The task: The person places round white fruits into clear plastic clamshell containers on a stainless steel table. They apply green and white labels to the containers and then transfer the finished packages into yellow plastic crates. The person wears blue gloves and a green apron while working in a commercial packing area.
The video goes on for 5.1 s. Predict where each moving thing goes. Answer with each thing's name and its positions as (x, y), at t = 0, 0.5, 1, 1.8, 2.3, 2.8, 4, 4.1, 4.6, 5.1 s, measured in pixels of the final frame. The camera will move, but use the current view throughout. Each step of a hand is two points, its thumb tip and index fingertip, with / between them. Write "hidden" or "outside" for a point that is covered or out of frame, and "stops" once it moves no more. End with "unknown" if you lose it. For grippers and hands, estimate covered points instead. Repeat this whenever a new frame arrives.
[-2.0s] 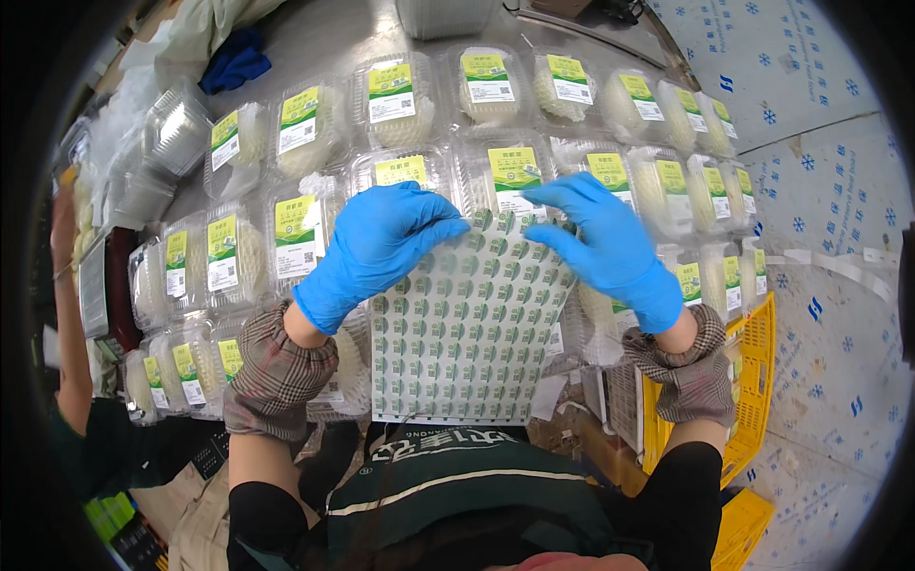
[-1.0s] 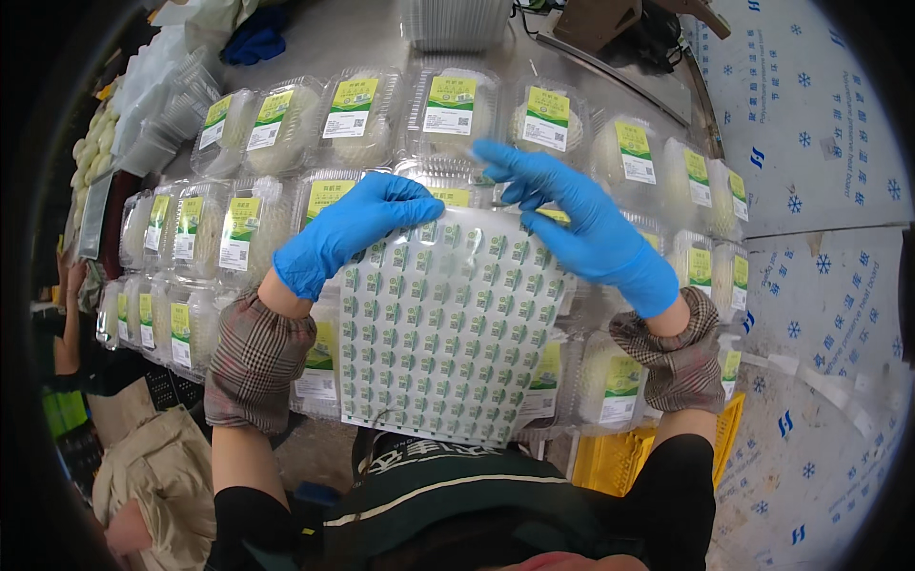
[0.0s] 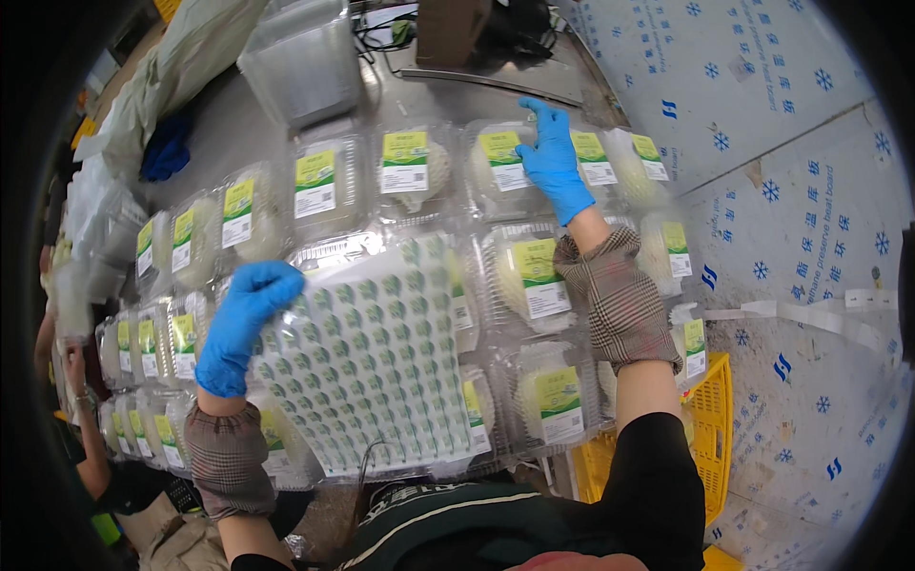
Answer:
sheet of small green stickers: (372, 360) (423, 61) (427, 95) (439, 371) outside (357, 530) (390, 472) (399, 467) (484, 423) (519, 408)
left hand: (286, 278)/(291, 279) (325, 71)/(342, 72) (373, 61)/(381, 64) (397, 475)/(363, 417) outside (370, 481)/(363, 469) (406, 408)/(397, 406) (415, 403)/(406, 399) (521, 347)/(512, 336) (568, 341)/(560, 333)
right hand: (531, 140)/(532, 100) (633, 140)/(640, 137) (658, 148)/(658, 143) (483, 432)/(445, 370) (438, 566)/(423, 557) (418, 473)/(383, 472) (503, 256)/(517, 239) (540, 251)/(550, 248) (538, 372)/(539, 351) (599, 350)/(600, 328)

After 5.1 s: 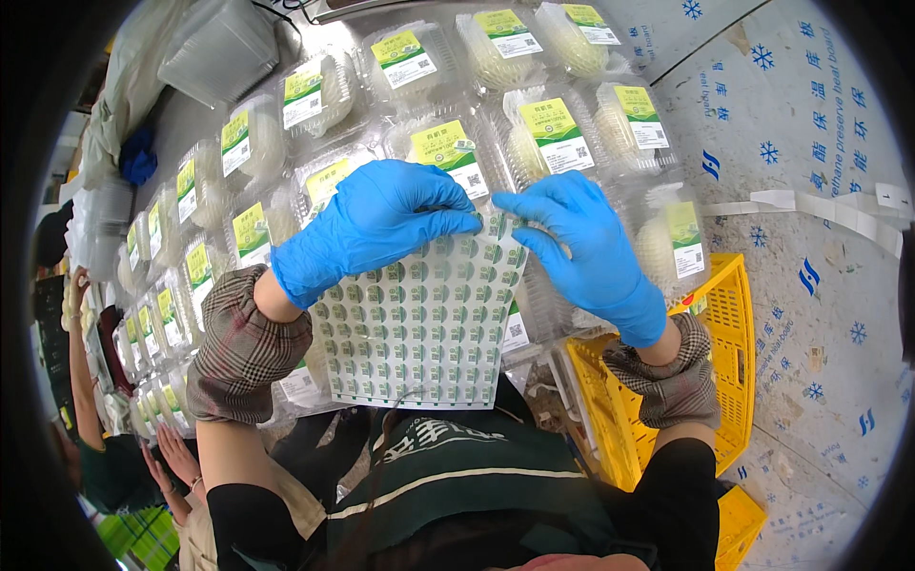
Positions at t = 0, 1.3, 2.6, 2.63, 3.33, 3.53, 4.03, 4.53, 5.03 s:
sheet of small green stickers: (415, 314) outside outside stops
pair of labeled fruit clamshells: (650, 243) (650, 243) (629, 264) (629, 261) (648, 282) (675, 323) (783, 433) (650, 440) (644, 442)
pair of labeled fruit clamshells: (388, 336) (388, 336) (436, 327) (435, 330) (443, 323) (461, 366) (766, 430) (641, 375) (636, 363)
left hand: (468, 228)/(464, 221) outside (423, 256)/(424, 234) (421, 249)/(421, 230) (432, 248)/(421, 238) (420, 308)/(399, 313) (769, 404)/(772, 406) (658, 368)/(653, 356) (626, 390)/(648, 368)
right hand: (520, 237)/(511, 208) (645, 106)/(656, 107) (603, 181)/(595, 168) (601, 182)/(592, 168) (618, 199)/(620, 190) (660, 234)/(665, 217) (797, 436)/(800, 433) (669, 425)/(665, 424) (665, 415)/(666, 407)

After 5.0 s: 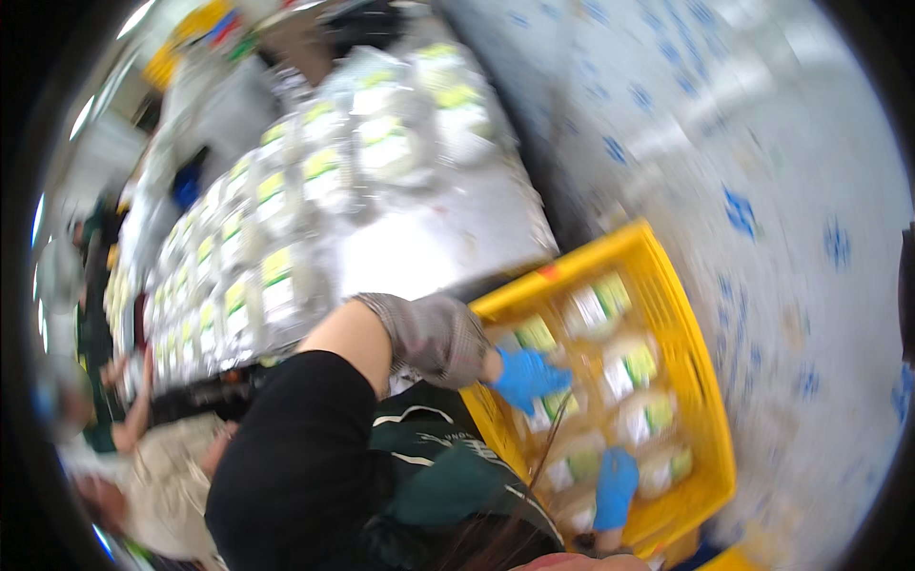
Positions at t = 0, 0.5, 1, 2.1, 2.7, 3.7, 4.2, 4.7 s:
labeled clear fruit clamshell: (439, 64) (439, 64) (446, 75) (369, 27) (411, 22) (672, 400) (657, 386) (662, 396)
labeled clear fruit clamshell: (379, 100) (379, 100) (379, 100) (381, 63) (416, 61) (641, 348) stops
labeled clear fruit clamshell: (325, 129) (325, 129) (341, 133) (405, 99) (422, 98) (617, 301) (624, 295) (613, 294)
labeled clear fruit clamshell: (286, 285) (286, 285) (286, 285) (286, 285) (286, 285) (286, 285) (286, 285) (368, 263)
left hand: (536, 409)/(566, 385) (319, 147)/(315, 138) (332, 133)/(313, 149) (364, 76)/(381, 89) (384, 88)/(398, 89) (624, 300)/(643, 262) (620, 367)/(637, 304) (256, 326)/(242, 323)
right hand: (608, 453)/(614, 444) (506, 106)/(519, 97) (464, 58)/(476, 72) (392, 1)/(398, 8) (436, 5)/(435, 13) (667, 433)/(669, 408) (659, 421)/(671, 409) (418, 253)/(427, 246)

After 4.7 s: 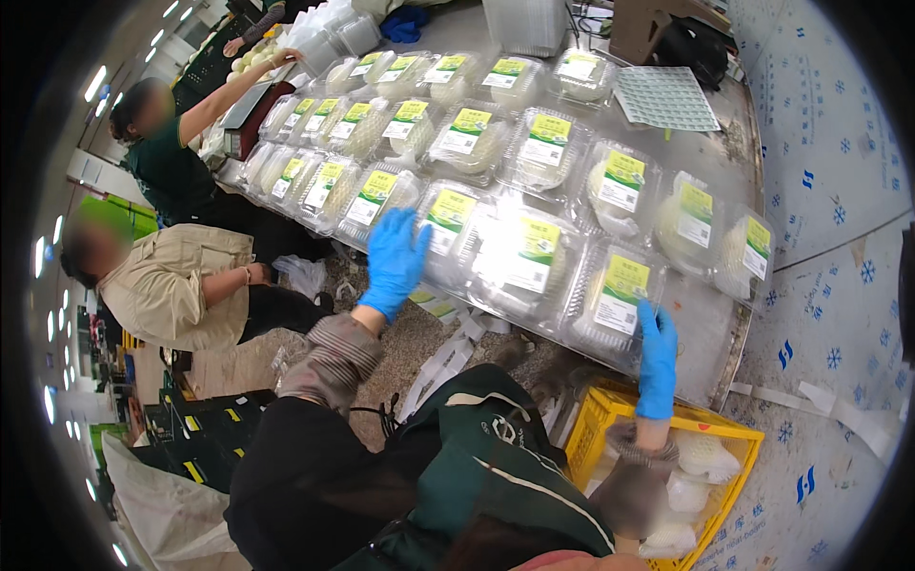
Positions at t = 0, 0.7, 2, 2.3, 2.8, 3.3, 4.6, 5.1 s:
labeled clear fruit clamshell: (615, 300) (707, 325) outside (605, 532) hidden hidden hidden hidden
labeled clear fruit clamshell: (526, 260) (526, 260) (614, 514) (611, 477) (636, 489) stops
labeled clear fruit clamshell: (449, 226) (536, 225) (641, 466) (642, 433) (648, 445) stops
labeled clear fruit clamshell: (746, 254) (746, 254) (746, 254) (746, 254) (746, 254) (750, 242) (743, 309) (752, 145)
labeled clear fruit clamshell: (689, 221) (689, 221) (689, 221) (689, 221) (689, 221) (689, 221) (689, 221) (720, 177)
labeled clear fruit clamshell: (620, 186) (620, 186) (620, 186) (620, 186) (621, 182) (601, 230) (632, 220) (702, 189)
left hand: (429, 230)/(410, 211) (486, 229)/(496, 192) (636, 482)/(678, 475) (632, 466)/(667, 457) (640, 191)/(616, 150) (586, 217)/(560, 203) (612, 206)/(620, 185) (680, 124)/(687, 138)
right hand: (643, 315)/(646, 309) (744, 376)/(739, 353) (577, 569)/(588, 556) (583, 527)/(589, 520) (768, 371)/(777, 366) (774, 249)/(777, 251) (767, 333)/(764, 315) (792, 164)/(773, 159)

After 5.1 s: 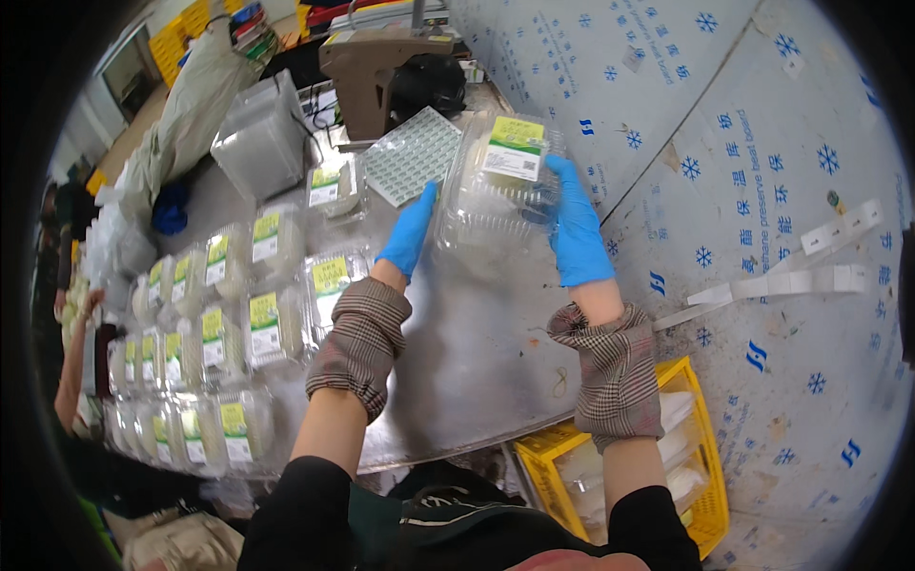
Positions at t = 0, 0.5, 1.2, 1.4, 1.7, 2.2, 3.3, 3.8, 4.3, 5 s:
labeled clear fruit clamshell: (508, 164) (555, 204) outside outside (706, 549) (688, 537) hidden hidden hidden (701, 546)
labeled clear fruit clamshell: (493, 207) (512, 224) (731, 551) (709, 547) (702, 521) stops
labeled clear fruit clamshell: (483, 236) (496, 253) (724, 536) (703, 530) (699, 498) stops
row of three labeled fruit clamshells: (196, 435) (196, 435) (196, 435) (196, 435) (196, 435) (196, 435) (196, 435) (429, 383) (473, 381) (488, 360)
left hand: (431, 187)/(444, 190) (447, 224)/(452, 213) (704, 520)/(715, 496) (692, 519)/(698, 492) (690, 497)/(708, 463) (671, 523)/(689, 507) (253, 409)/(236, 394) (327, 409)/(320, 395) (378, 410)/(363, 364) (434, 410)/(424, 368)
right hand: (556, 160)/(534, 162) (623, 223)/(611, 219) outside outside (702, 561)/(699, 548) (696, 547)/(702, 542) (570, 358)/(562, 346) (552, 333)/(549, 308) (570, 364)/(577, 324) (572, 373)/(566, 327)

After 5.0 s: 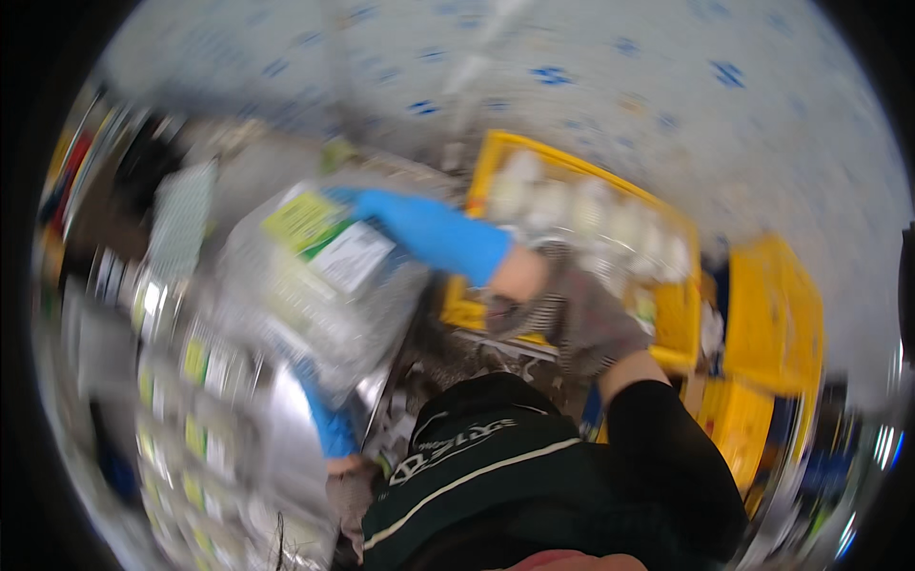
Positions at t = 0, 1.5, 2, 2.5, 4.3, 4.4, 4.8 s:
yellow plastic crate: (579, 250) (579, 250) (579, 259) (598, 305) (551, 558) (551, 564) outside
labeled clear fruit clamshell: (590, 210) (590, 210) (574, 210) hidden (602, 561) (600, 568) outside
labeled clear fruit clamshell: (550, 203) (550, 203) (555, 200) hidden (619, 566) outside outside
labeled clear fruit clamshell: (515, 186) (515, 186) (520, 177) hidden (641, 563) (638, 570) outside
labeled clear fruit clamshell: (633, 274) (633, 274) (593, 281) hidden outside outside outside
labeled clear fruit clamshell: (512, 270) (512, 270) (503, 273) hidden (567, 546) (566, 554) outside
labeled clear fruit clamshell: (476, 265) (476, 265) (475, 262) hidden (592, 558) (590, 566) outside
labeled clear fruit clamshell: (675, 254) (675, 254) (649, 257) (648, 298) outside outside outside
labeled clear fruit clamshell: (648, 238) (648, 238) (630, 240) (635, 287) outside outside outside
labeled clear fruit clamshell: (622, 224) (622, 224) (601, 226) (616, 272) outside outside outside
row of three labeled fruit clamshells: (317, 285) (650, 300) (620, 311) (609, 358) outside outside outside
left hand: (345, 365)/(309, 346) (657, 333)/(665, 307) (436, 204)/(422, 198) (586, 273)/(574, 268) (654, 442)/(639, 435) (654, 452)/(638, 445) outside/(625, 570)
right hand: (356, 221)/(329, 199) (677, 309)/(686, 287) (666, 290)/(658, 292) (663, 341)/(655, 344) outside outside outside

